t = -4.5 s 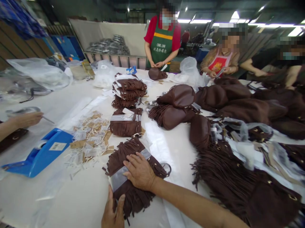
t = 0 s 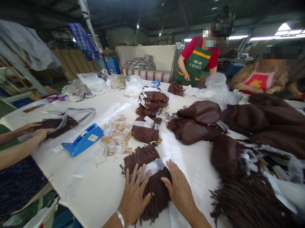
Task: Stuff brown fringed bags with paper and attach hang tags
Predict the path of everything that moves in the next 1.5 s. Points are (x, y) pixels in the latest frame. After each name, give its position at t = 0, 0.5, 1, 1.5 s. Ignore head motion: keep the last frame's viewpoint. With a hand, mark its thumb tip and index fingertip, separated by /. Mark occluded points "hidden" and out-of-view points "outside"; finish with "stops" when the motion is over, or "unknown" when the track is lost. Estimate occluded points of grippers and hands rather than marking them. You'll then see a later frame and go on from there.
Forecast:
left hand: (148, 189)/(151, 171) (147, 190)/(148, 171) (141, 195)/(137, 177) (124, 182)/(121, 180)
right hand: (165, 179)/(167, 164) (159, 176)/(158, 162) (156, 181)/(151, 167) (160, 173)/(161, 160)

